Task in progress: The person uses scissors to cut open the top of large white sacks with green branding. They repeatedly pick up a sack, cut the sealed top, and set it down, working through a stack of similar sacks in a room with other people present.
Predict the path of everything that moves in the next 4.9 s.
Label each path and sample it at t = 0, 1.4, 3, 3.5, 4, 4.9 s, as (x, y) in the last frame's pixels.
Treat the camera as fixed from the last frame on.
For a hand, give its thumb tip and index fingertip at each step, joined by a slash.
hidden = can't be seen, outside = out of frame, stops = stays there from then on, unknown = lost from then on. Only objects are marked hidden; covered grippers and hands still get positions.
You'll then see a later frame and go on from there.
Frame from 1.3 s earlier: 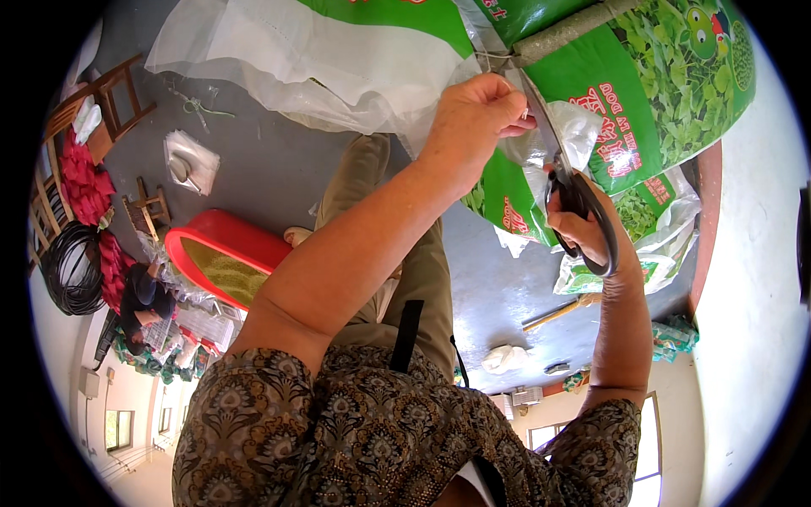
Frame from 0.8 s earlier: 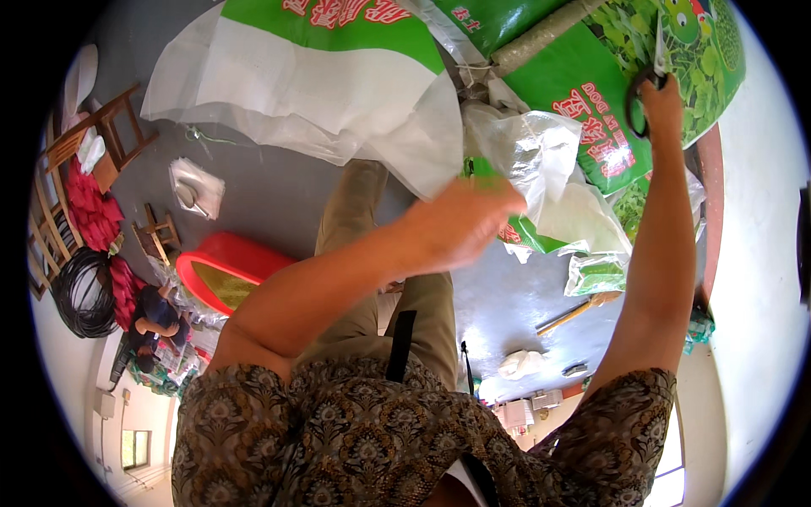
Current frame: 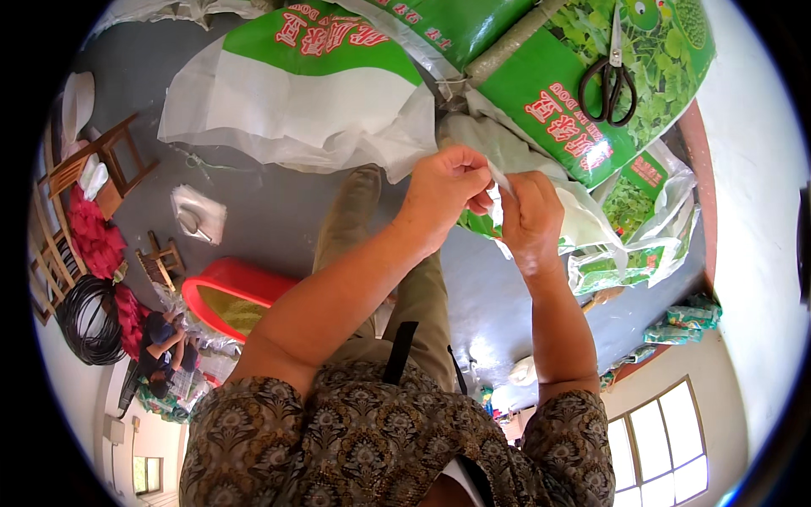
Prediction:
green and white bean sack: (520, 177) (511, 187) (495, 191) stops
white stitching string: (494, 171) (520, 172) (724, 433) (659, 437) hidden hidden
left hand: (488, 168)/(490, 165) (476, 185)/(477, 176) (697, 460)/(686, 458) unknown
right hand: (510, 188)/(509, 176) (571, 169)/(563, 168) (737, 432)/(753, 421) (678, 452)/(687, 442) unknown

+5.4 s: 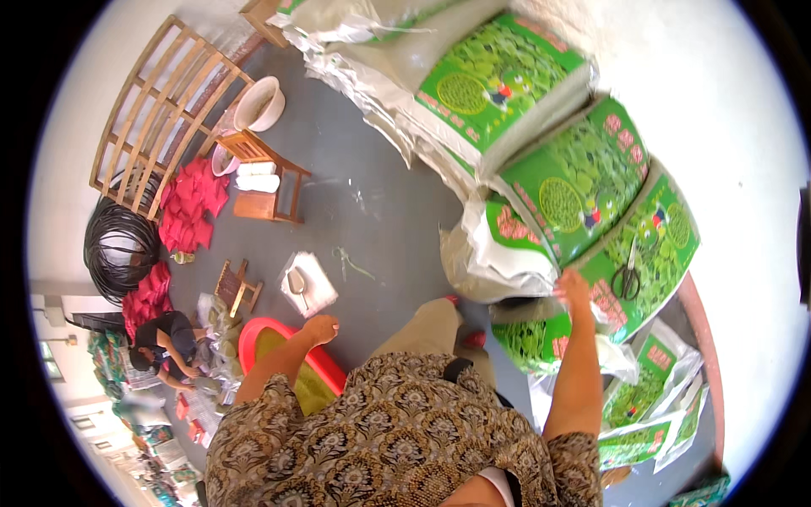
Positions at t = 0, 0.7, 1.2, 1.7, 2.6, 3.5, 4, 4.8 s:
green and white bean sack: (367, 18) (367, 18) (367, 18) outside (383, 15) (355, 220) (364, 224) (418, 175)
left hand: (334, 328)/(333, 329) (333, 70)/(337, 62) (322, 66)/(325, 61) (319, 35)/(317, 39) (328, 32)/(330, 36) (297, 216)/(304, 214) (319, 214)/(325, 213) (392, 116)/(394, 116)
right hand: (563, 277)/(562, 272) (495, 190)/(499, 193) (487, 161)/(500, 164) (367, 33)/(374, 13) (400, 30)/(401, 32) (340, 272)/(337, 272) (363, 262)/(361, 262) (499, 214)/(501, 213)

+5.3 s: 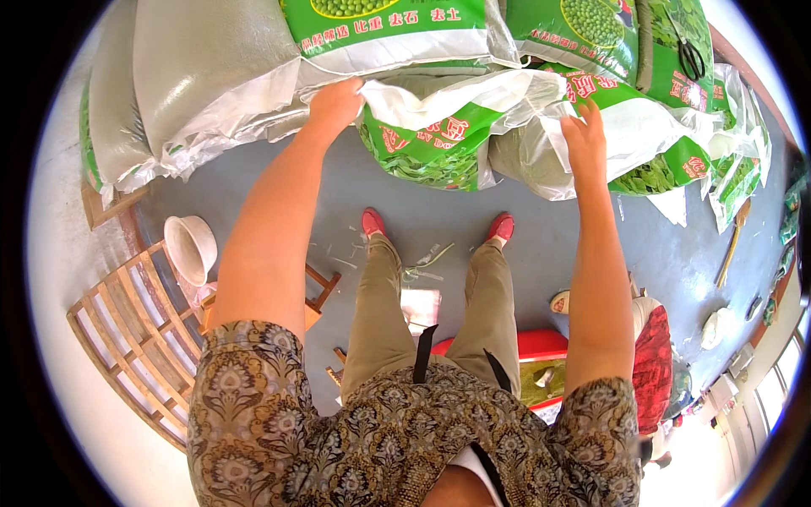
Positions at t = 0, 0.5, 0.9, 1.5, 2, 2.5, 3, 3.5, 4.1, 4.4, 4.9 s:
black-handled scissors: (688, 53) (688, 53) (688, 53) (688, 53) (688, 53) (688, 53) (682, 47) (712, 66) (354, 95) (319, 95) (357, 92)
green and white bean sack: (431, 133) (442, 131) (394, 157) (417, 127) (422, 129) (422, 129) (422, 129) (422, 129) (398, 128) (396, 142) (410, 141)
left hand: (358, 99)/(357, 91) (373, 118)/(370, 102) (319, 185)/(323, 179) (328, 89)/(332, 85) (317, 185)/(317, 178) (369, 268)/(369, 260) (508, 316)/(502, 308) (435, 255)/(426, 242) (321, 117)/(318, 107) (350, 130)/(347, 118) (352, 121)/(354, 116)
right hand: (565, 120)/(587, 103) (550, 73)/(544, 71) (482, 143)/(471, 146) (536, 73)/(529, 74) (670, 241)/(669, 231) (721, 117)/(728, 108) (689, 62)/(690, 48) (709, 54)/(688, 42) (356, 121)/(381, 87) (336, 113)/(316, 78) (366, 114)/(356, 76)

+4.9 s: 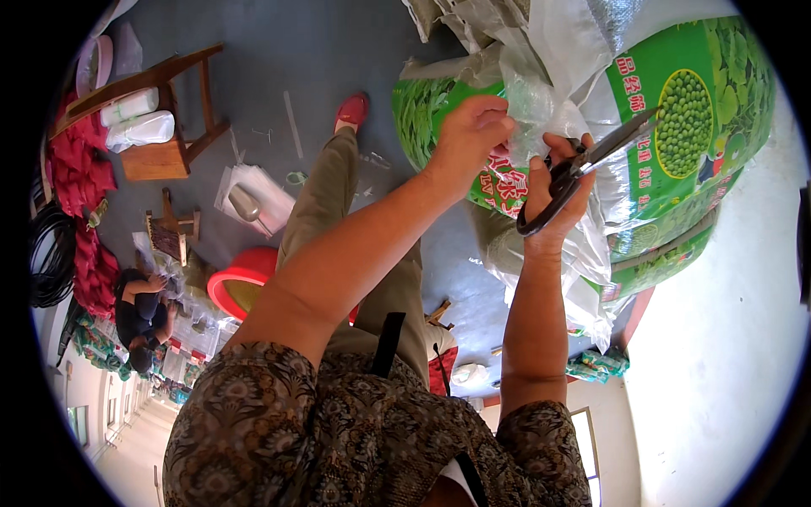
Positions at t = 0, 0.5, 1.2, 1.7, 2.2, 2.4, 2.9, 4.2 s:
black-handled scissors: (577, 167) (574, 187) (645, 100) (615, 118) (614, 106) (613, 109) (620, 112) (556, 187)
green and white bean sack: (475, 146) (475, 145) (500, 148) (500, 160) (496, 164) (496, 166) (496, 164) (490, 160)
left hand: (508, 125)/(507, 111) (514, 121)/(520, 109) (547, 94)/(548, 82) (530, 119)/(528, 121) (518, 109)/(524, 109) (523, 101)/(525, 93) (514, 107)/(512, 90) (492, 111)/(488, 85)
right hand: (537, 164)/(586, 139) (536, 169)/(592, 148) (614, 98)/(623, 78) (575, 132)/(582, 93) (584, 120)/(594, 74) (583, 121)/(592, 75) (591, 120)/(607, 76) (557, 218)/(550, 193)

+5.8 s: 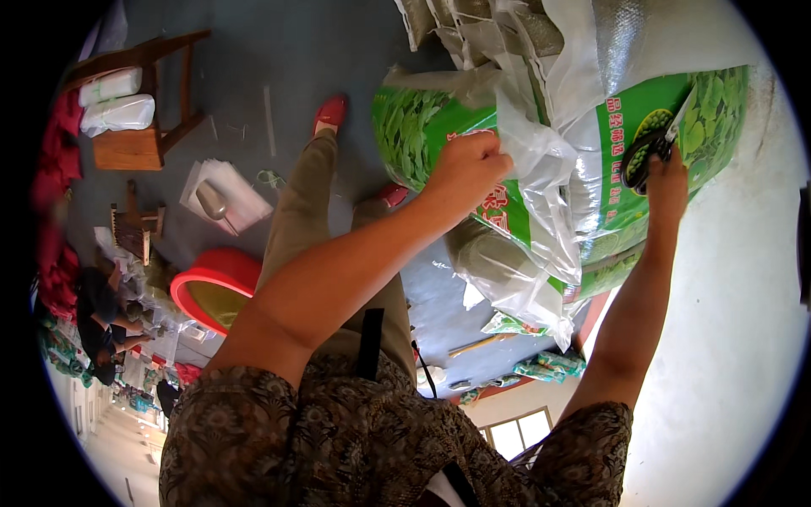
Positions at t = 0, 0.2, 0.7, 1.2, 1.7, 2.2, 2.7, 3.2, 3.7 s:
white stitching string: hidden hidden hidden (540, 156) (536, 110) (532, 122) (508, 129) (502, 141) (438, 349)
left hand: (506, 164)/(502, 169) (493, 169)/(493, 168) (484, 170)/(488, 163) (472, 168)/(465, 170) (507, 117)/(511, 123) (516, 126)/(513, 125) (485, 140)/(486, 142) (477, 175)/(476, 179) (403, 442)/(395, 435)
right hand: (663, 155)/(674, 144) (594, 152)/(592, 134) (513, 151)/(504, 142) (631, 154)/(609, 144) (557, 119)/(552, 115) (545, 130)/(542, 125) (539, 131)/(538, 127) (534, 133)/(532, 130) (485, 217)/(479, 193)

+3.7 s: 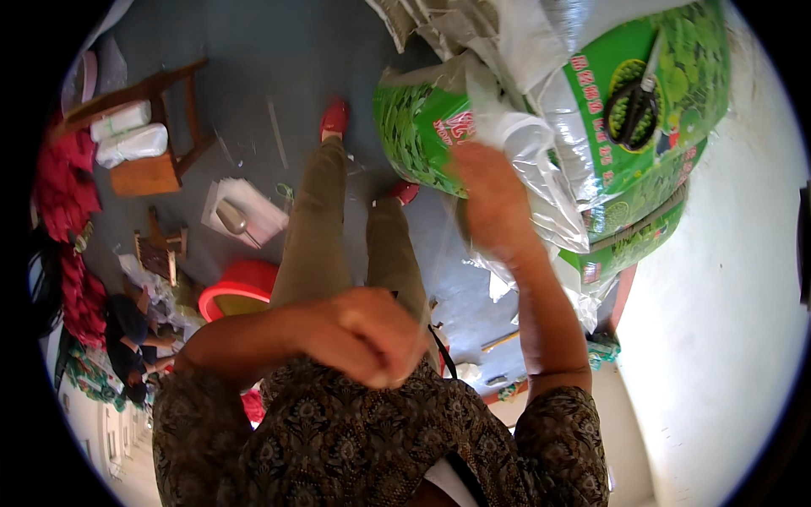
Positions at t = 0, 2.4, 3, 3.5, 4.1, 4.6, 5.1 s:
green and white bean sack: (469, 139) (469, 139) (469, 139) (469, 139) (469, 139) (458, 153) (454, 131)
white stitching string: (427, 304) (320, 198) (565, 381) (545, 360) hidden hidden hidden
right hand: (471, 186)/(459, 163) (510, 347)/(509, 337) (585, 455)/(588, 453) (540, 358)/(528, 348) (538, 398)/(536, 399) (537, 229)/(556, 222) (545, 198)/(544, 189)

